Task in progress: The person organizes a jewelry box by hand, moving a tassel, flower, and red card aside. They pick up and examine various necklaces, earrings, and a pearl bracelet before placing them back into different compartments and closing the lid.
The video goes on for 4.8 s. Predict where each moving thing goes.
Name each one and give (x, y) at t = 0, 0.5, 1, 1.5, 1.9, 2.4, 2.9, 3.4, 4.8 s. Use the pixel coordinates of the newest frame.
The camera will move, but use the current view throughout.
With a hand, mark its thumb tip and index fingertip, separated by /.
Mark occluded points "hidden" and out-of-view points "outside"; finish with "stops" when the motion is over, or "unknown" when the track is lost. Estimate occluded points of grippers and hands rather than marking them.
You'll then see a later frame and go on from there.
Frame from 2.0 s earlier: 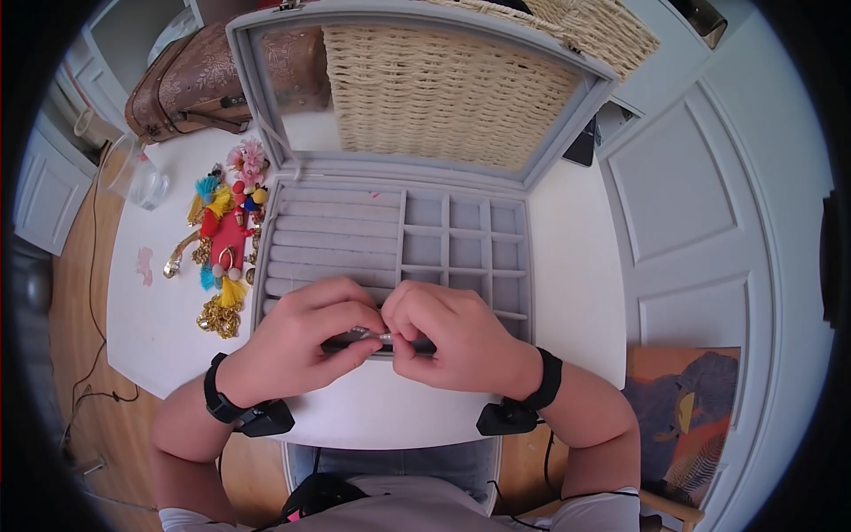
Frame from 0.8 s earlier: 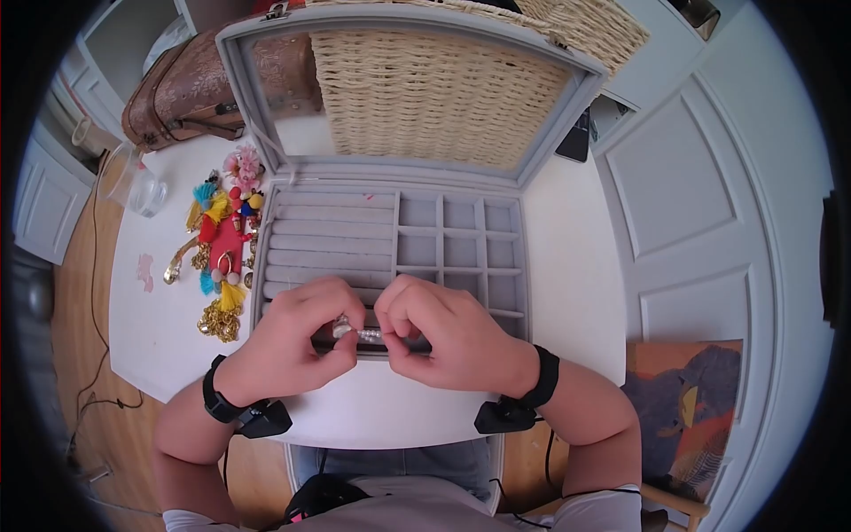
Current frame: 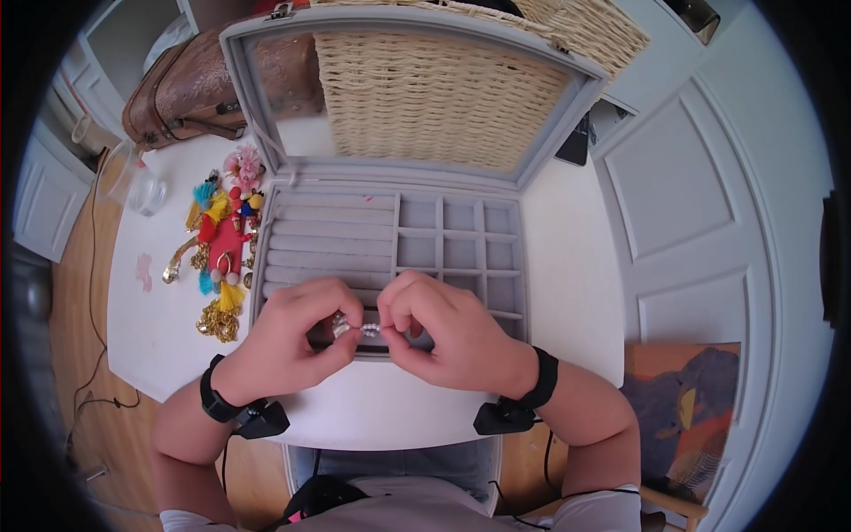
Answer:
pearl bracelet with white charm: (362, 329) (359, 329) (358, 330) (358, 333) (368, 324) (367, 322) (369, 322) (379, 323) (372, 317)
left hand: (352, 337)/(351, 326) (352, 337)/(349, 325) (354, 337)/(357, 328) (360, 338)/(364, 328) (360, 336)/(364, 314) (360, 335)/(365, 313) (361, 335)/(362, 316) stops
right hand: (390, 331)/(410, 324) (389, 333)/(407, 325) (381, 340)/(389, 317) (377, 342)/(382, 319) (387, 331)/(393, 314) (385, 328)/(383, 308) (391, 331)/(395, 313) (395, 331)/(396, 311) (392, 322)/(393, 303)

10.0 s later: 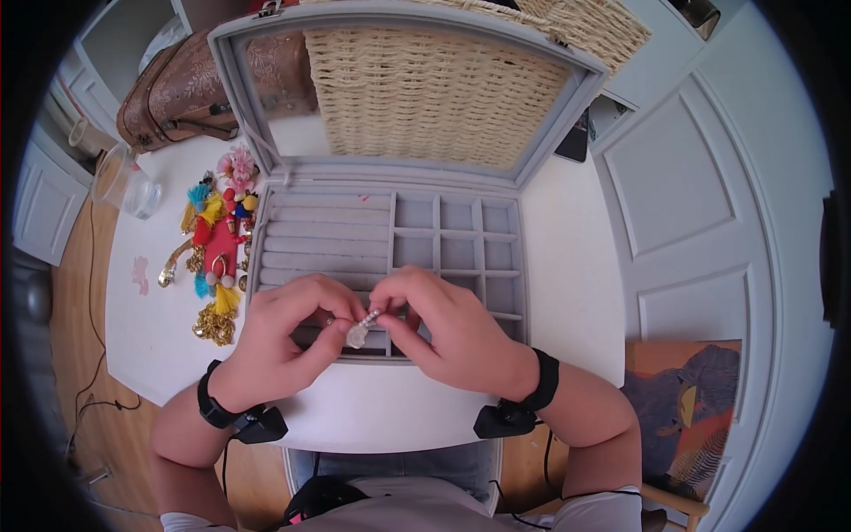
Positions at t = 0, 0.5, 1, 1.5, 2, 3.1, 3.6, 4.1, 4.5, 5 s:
left hand: (340, 324)/(350, 316) (339, 324)/(349, 316) (338, 322)/(347, 316) (341, 321)/(349, 315) (343, 322)/(350, 314) (347, 327)/(343, 318) (345, 333)/(332, 330) (353, 336)/(331, 333) (352, 337)/(346, 319) (341, 337)/(355, 321)

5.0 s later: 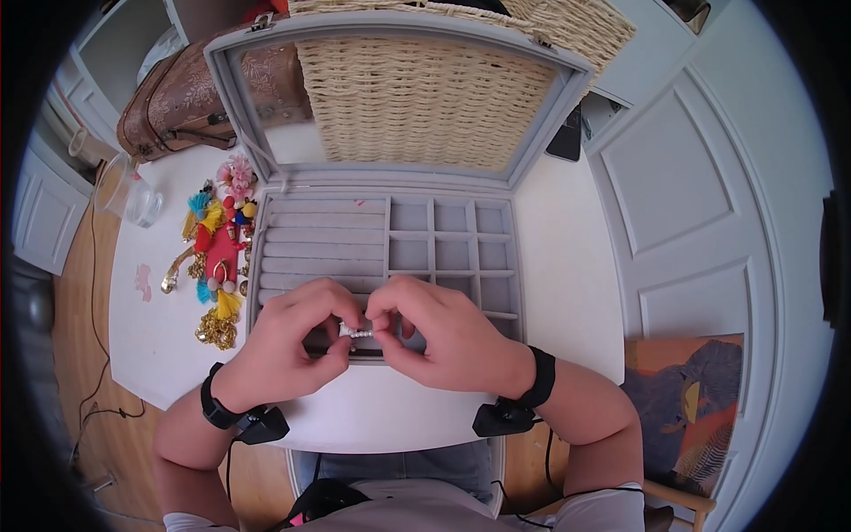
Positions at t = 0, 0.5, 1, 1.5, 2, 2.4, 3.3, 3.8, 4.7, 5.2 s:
left hand: (339, 338)/(351, 322) (339, 347)/(342, 332) (342, 350)/(338, 340) (346, 347)/(353, 338) (346, 346)/(355, 336) (344, 346)/(346, 336) (337, 337)/(350, 331) (342, 339)/(356, 333) (353, 344)/(362, 333) (363, 351)/(362, 333)
right hand: (385, 335)/(378, 315) (379, 340)/(377, 322) (380, 341)/(376, 323) (376, 345)/(370, 317) (374, 345)/(373, 319) (375, 345)/(371, 319) (381, 335)/(370, 323) (381, 332)/(373, 317) (387, 340)/(389, 321) (392, 340)/(392, 324)

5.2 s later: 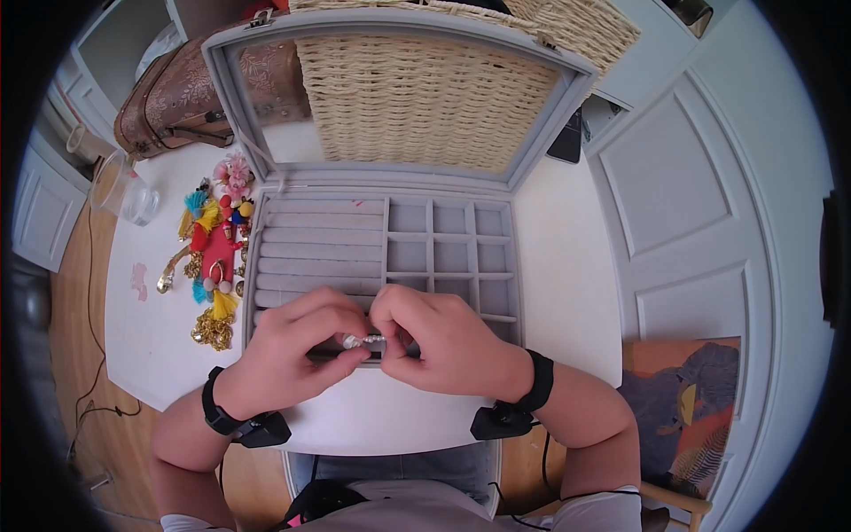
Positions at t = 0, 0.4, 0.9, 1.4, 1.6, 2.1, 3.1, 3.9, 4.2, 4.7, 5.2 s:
pearl bracelet with white charm: (362, 340) (357, 336) (342, 339) (344, 340) (344, 339) (346, 339) (360, 337) (370, 327) (369, 328) (369, 334) (373, 334)
left hand: (360, 354)/(360, 336) (360, 351)/(350, 337) (358, 348)/(333, 338) (353, 345)/(349, 334) (353, 343)/(349, 332) (352, 344)/(348, 333) (356, 346)/(358, 322) (355, 338)/(357, 312) (357, 341)/(357, 311) (354, 345)/(362, 323) (355, 345)/(362, 327)

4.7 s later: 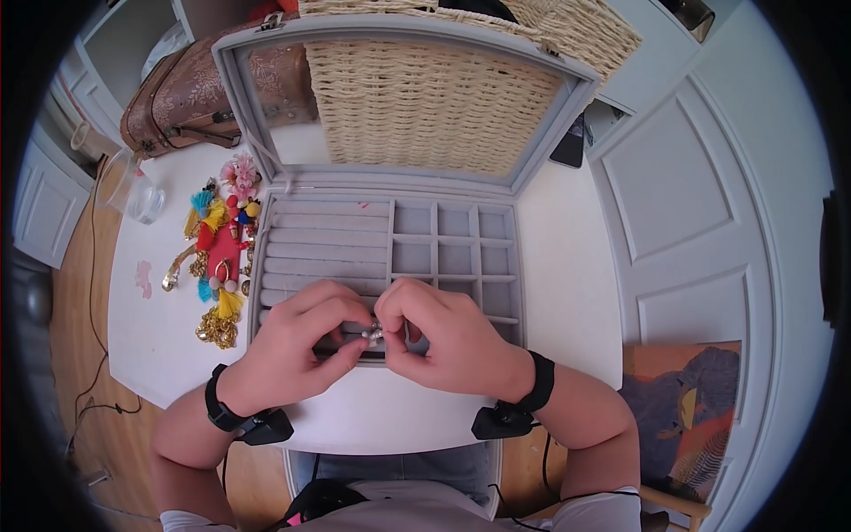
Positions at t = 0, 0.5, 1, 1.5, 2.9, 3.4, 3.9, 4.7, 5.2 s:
pearl bracelet with white charm: (374, 334) (378, 334) (381, 330) (375, 337) (369, 327) (364, 328) (357, 339) (352, 333) (349, 335)
left hand: (359, 345)/(367, 322) (360, 344)/(367, 326) (368, 351)/(372, 325) (358, 346)/(361, 332) (356, 343)/(361, 319) (350, 339)/(359, 320) (358, 348)/(358, 334) (342, 341)/(346, 326) (341, 344)/(339, 330)

